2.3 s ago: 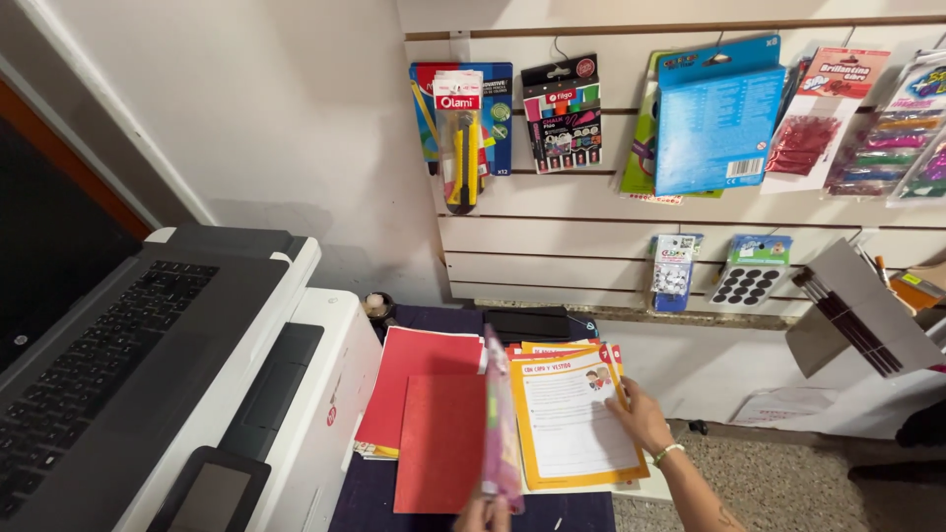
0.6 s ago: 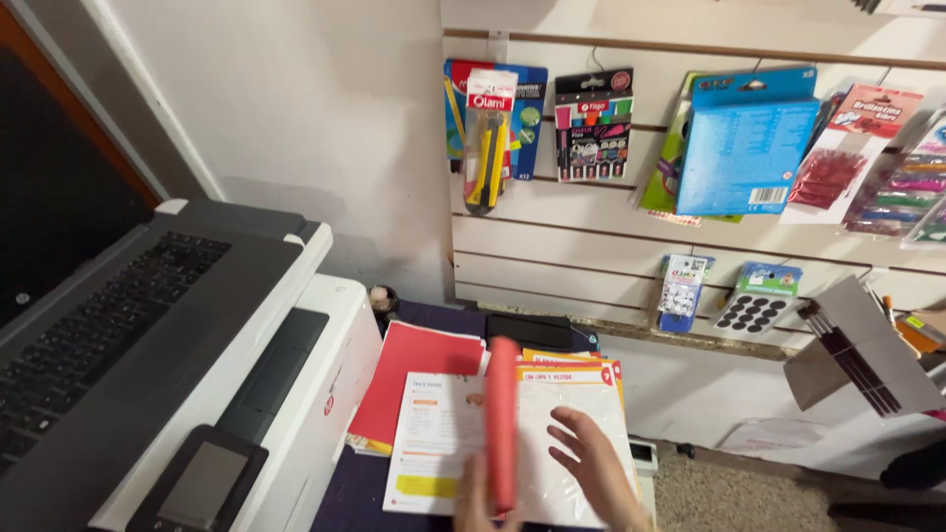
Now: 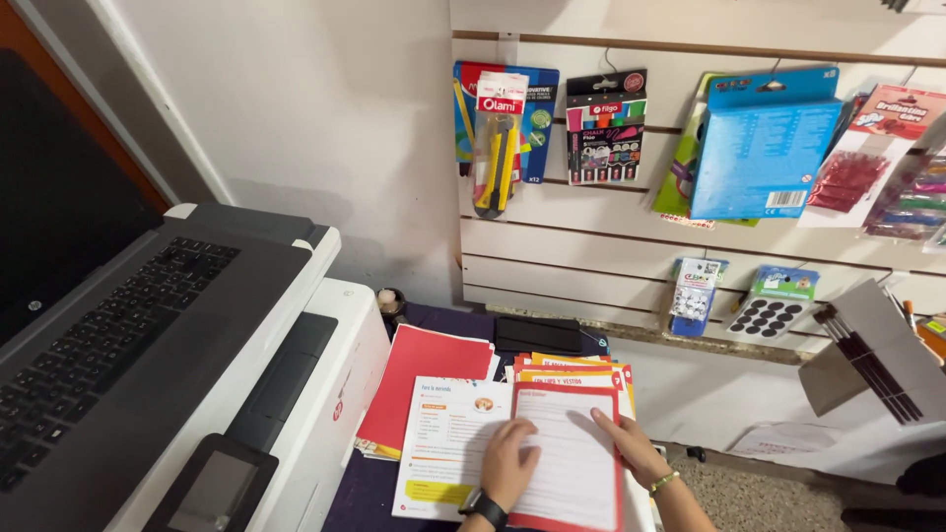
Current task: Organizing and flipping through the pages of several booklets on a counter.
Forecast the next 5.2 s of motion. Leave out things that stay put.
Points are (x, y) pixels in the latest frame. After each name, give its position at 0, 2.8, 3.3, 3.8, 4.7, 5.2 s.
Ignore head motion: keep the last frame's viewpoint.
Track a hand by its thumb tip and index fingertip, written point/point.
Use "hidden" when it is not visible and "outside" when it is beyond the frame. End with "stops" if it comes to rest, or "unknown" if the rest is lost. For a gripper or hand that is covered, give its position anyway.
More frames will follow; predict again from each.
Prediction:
red-bordered page: (568, 455) hidden hidden (702, 497) (586, 437) (559, 439)
cream and white page with blank box: (452, 446) (452, 446) (452, 446) (452, 446) (458, 447) (483, 425)
left hand: (534, 446)/(535, 430) (510, 410)/(511, 384) (508, 409)/(510, 384) (512, 409)/(513, 387) (437, 454)/(412, 426) (482, 435)/(481, 440)

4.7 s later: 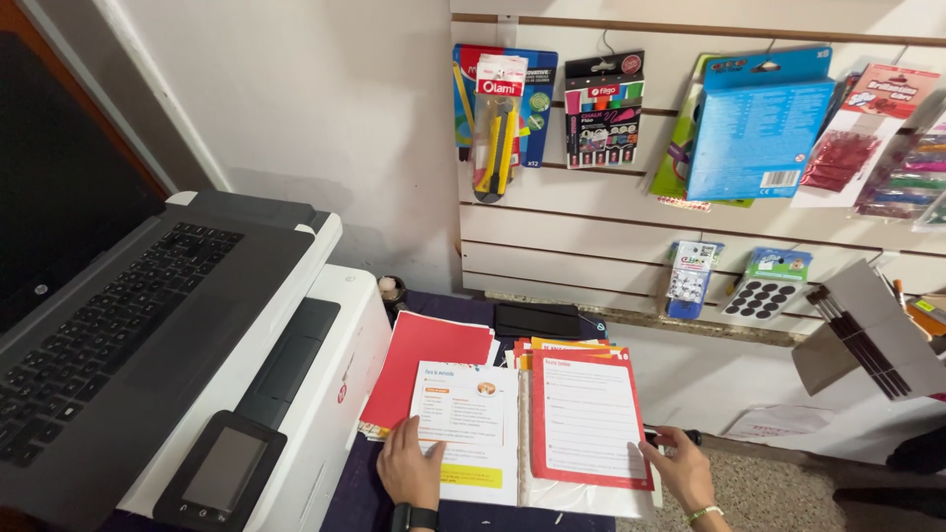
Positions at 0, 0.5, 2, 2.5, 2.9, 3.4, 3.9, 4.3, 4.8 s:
red-bordered page: (590, 418) (567, 413) stops
cream and white page with blank box: (463, 433) (487, 410) hidden hidden hidden (604, 428) (596, 430) (601, 418) (602, 401)
white and cream page with food photos: hidden (445, 425) (445, 425) (445, 425) (445, 425) (445, 425) (445, 425) (469, 434) (475, 435)
left hand: (441, 443)/(415, 415) (485, 423)/(485, 428) (511, 394)/(511, 369) (510, 394)/(510, 370) (510, 394)/(510, 369) (511, 394)/(511, 369) (510, 396)/(511, 371) (462, 417)/(430, 392) (428, 438)/(425, 422)
right hand: (639, 443)/(657, 431) (567, 428)/(557, 423) unknown

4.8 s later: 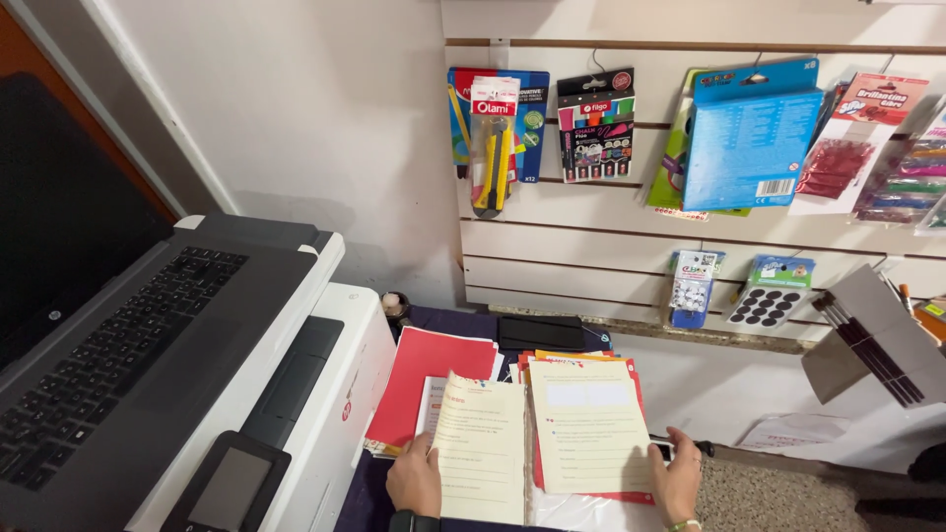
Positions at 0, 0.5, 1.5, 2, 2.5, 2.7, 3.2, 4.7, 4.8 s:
white and cream page with food photos: (479, 446) (556, 448) (557, 469) (564, 471) (593, 469) (625, 400) (601, 437) (590, 408) (590, 408)
cream and white page with text lines: hidden (460, 447) (460, 447) (460, 447) (460, 447) (460, 447) (460, 447) (487, 444) (501, 439)
left hand: (434, 451)/(431, 434) (586, 468)/(578, 476) (517, 410)/(519, 386) (517, 409)/(518, 385) (518, 409)/(518, 387) (518, 409)/(520, 385) (514, 404)/(508, 378) (453, 422)/(457, 406) (504, 428)/(505, 416)
right hand: (651, 444)/(667, 426) (588, 426)/(588, 441) (591, 481)/(598, 501) (562, 519)/outside outside (668, 458)/(658, 454) (652, 462)/(660, 436) (590, 454)/(590, 438) (575, 443)/(568, 423)

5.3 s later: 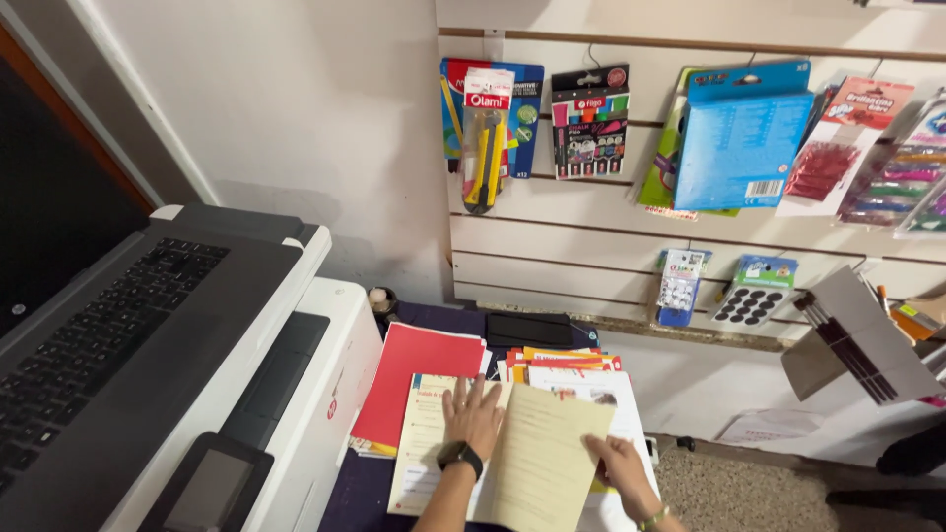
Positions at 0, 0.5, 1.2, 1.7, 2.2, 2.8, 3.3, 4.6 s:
cream and white page with text lines: (550, 458) (536, 465) (537, 466) (556, 483) (578, 502) (601, 442) (595, 428) (595, 428)
left hand: (500, 408)/(499, 384) (497, 411)/(505, 382) (498, 410)/(503, 386) (498, 409)/(502, 384) (497, 411)/(502, 385) (500, 412)/(504, 384) (553, 418)/(552, 397) (546, 428)/(544, 415)
right hand: (581, 437)/(597, 459) (574, 465)/(587, 486) (536, 499)/(556, 527) unknown

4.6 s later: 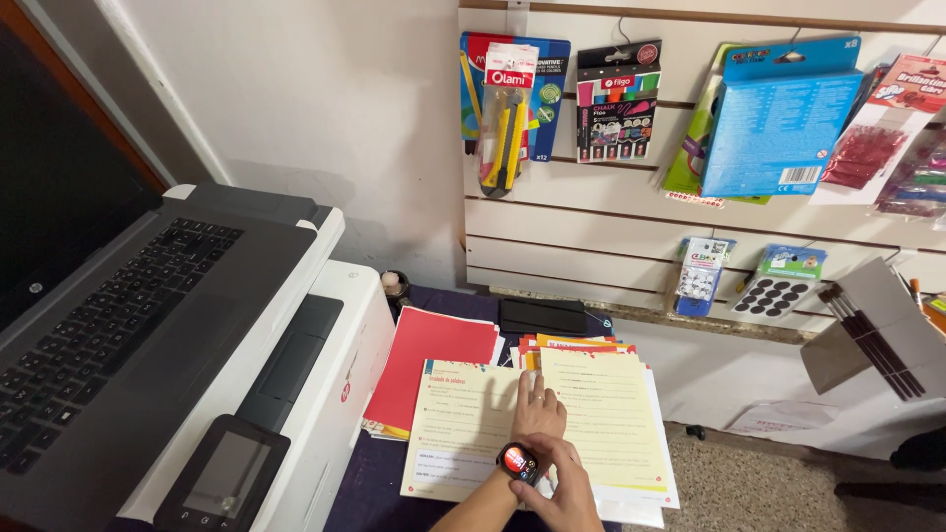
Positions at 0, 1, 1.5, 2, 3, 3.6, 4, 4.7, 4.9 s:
red-bordered page: (546, 437) (546, 437) (546, 437) (546, 437) (546, 437) (546, 437) (546, 437) (546, 437) (579, 456)
white and cream page with food photos: (661, 436) (661, 436) (661, 436) (661, 436) (661, 436) hidden hidden hidden (625, 445)
cream and white page with text lines: (602, 420) (602, 420) (602, 420) (602, 420) (602, 420) (602, 420) (602, 420) (602, 420) (638, 437)
white and cream page with red labels: (461, 430) (472, 431) (478, 430) (564, 437) (557, 454) (599, 471) (633, 484) (618, 426) (632, 445)
left hand: (558, 414)/(556, 401) (434, 423)/(421, 396) (439, 411)/(435, 411) (548, 417)/(550, 418) (518, 389)/(523, 367) (516, 389)/(523, 368) (514, 390)/(521, 367) (556, 406)/(552, 377) (583, 432)/(574, 392)
right hand: (513, 483)/(525, 438) (564, 477)/(579, 432) (564, 466)/(571, 437) (592, 414)/(586, 422) (562, 485)/(572, 508) unknown

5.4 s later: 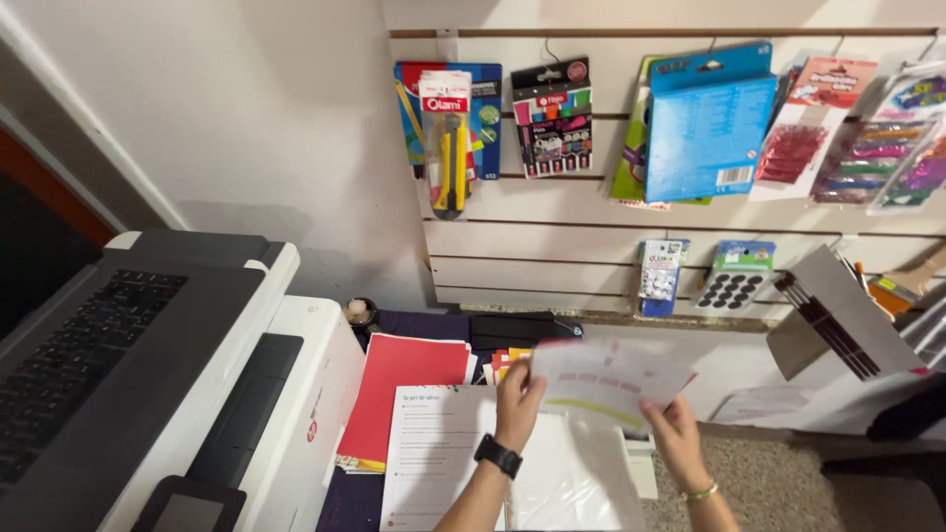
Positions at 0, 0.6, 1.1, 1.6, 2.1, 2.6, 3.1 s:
open workbook with purple laminated cover: (503, 460) (504, 458) (485, 448) (478, 450) (502, 451) stops
red-bordered page: (609, 384) (751, 373) (634, 374) hidden hidden hidden hidden
white and cream page with food photos: (609, 384) (751, 371) (634, 372) hidden hidden hidden hidden
cream and white page with text lines: (609, 384) (749, 377) (638, 378) hidden hidden hidden hidden
white and cream page with red labels: (609, 383) (753, 370) (635, 371) (563, 416) (547, 363) stops
left hand: (540, 379)/(541, 378) outside/(643, 479) (469, 493)/(471, 482) (486, 497)/(499, 498) (537, 499)/(532, 461) (409, 477)/(395, 444) (432, 469)/(432, 460)
right hand: (644, 400)/(646, 381) (746, 418)/(753, 402) (658, 404)/(657, 402) (599, 388)/(611, 385) (618, 438)/(617, 421) (566, 469)/(560, 437) (557, 440)/(552, 431)

